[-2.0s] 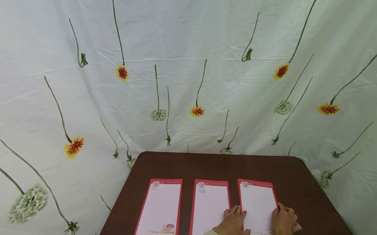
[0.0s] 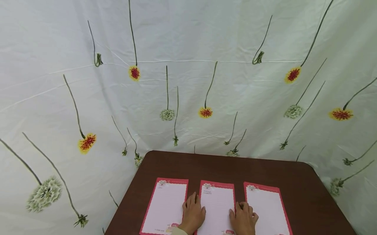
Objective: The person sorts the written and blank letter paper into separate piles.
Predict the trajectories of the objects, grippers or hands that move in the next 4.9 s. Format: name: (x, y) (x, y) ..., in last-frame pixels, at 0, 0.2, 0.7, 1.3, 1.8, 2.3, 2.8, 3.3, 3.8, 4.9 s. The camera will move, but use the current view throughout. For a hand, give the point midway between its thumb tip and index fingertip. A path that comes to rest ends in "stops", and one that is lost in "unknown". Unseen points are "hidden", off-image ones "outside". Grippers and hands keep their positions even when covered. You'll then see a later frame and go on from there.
written red-bordered letter sheet: (217, 208) (217, 208) (217, 208) (211, 204) (195, 201) (180, 201) (170, 202) (168, 205) stops
left hand: (194, 202) (195, 202) (195, 200) (187, 193) (171, 191) (156, 190) (146, 192) (143, 195) (145, 198) (145, 200)
right hand: (226, 207) (225, 208) (226, 205) (220, 198) (204, 193) (188, 194) (178, 195) (174, 202) (176, 201) (178, 201)

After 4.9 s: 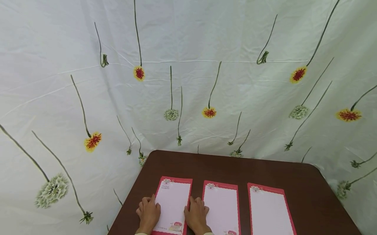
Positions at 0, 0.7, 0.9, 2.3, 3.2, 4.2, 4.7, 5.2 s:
left hand: (148, 199) (166, 191) (174, 191) (195, 205) (196, 205) (196, 207) (198, 203) (198, 203)
right hand: (181, 200) (211, 188) (222, 191) (230, 208) (229, 208) (229, 207) (229, 205) (229, 201)

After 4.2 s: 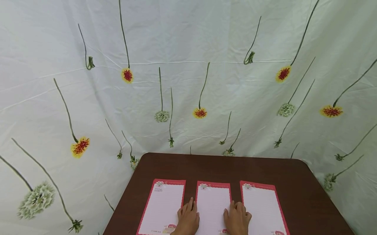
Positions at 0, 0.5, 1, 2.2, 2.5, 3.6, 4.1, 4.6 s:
blank red-bordered letter sheet: (213, 209) (213, 209) (213, 208) (241, 203) (251, 205) (263, 208) (262, 210) (262, 211)
left hand: (190, 208) (191, 204) (192, 204) (219, 202) (230, 209) (242, 216) unknown
right hand: (222, 206) (222, 204) (222, 200) (250, 196) (260, 197) (272, 200) (272, 203) (274, 206)

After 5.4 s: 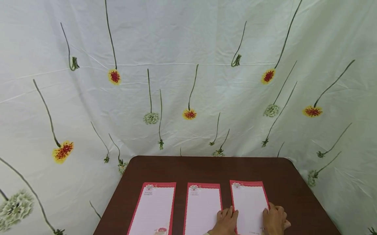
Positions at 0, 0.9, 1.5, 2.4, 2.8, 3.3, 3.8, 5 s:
written red-bordered letter sheet: (204, 211) (204, 211) (204, 211) (204, 211) (204, 211) (203, 209) (203, 209) (180, 204)
left hand: (233, 222) (226, 214) (192, 201) (181, 205) (182, 206) (182, 206) (182, 204) (155, 197)
right hand: (261, 207) (253, 197) (226, 192) (214, 205) (213, 205) (211, 207) (212, 203) (189, 194)

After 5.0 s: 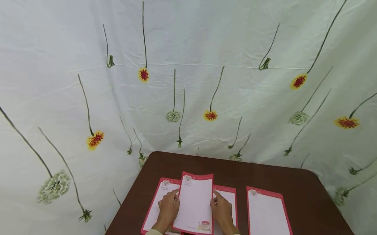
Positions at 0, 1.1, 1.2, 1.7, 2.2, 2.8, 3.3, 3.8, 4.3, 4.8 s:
written red-bordered letter sheet: (196, 203) (172, 202) (172, 202) (170, 205) stops
left hand: (172, 193) (150, 192) (149, 192) (147, 195) (147, 199) (148, 200) (148, 200) (151, 197) (167, 195) (189, 200)
right hand: (205, 194) (181, 193) (180, 193) (177, 198) (178, 199) (178, 201) (179, 202) (185, 198) (207, 196) (226, 203)

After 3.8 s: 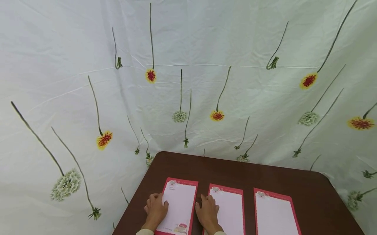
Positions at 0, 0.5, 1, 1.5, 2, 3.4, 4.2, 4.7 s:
blank red-bordered letter sheet: (226, 213) (226, 213) (226, 213) (226, 213) (226, 213) (226, 212) (234, 210) (255, 213)
left hand: (158, 197) (174, 195) (196, 200) (200, 205) (202, 204) (202, 202) (211, 199) (232, 204)
right hand: (191, 198) (213, 197) (233, 204) (235, 209) (233, 209) (234, 208) (242, 200) (261, 203)

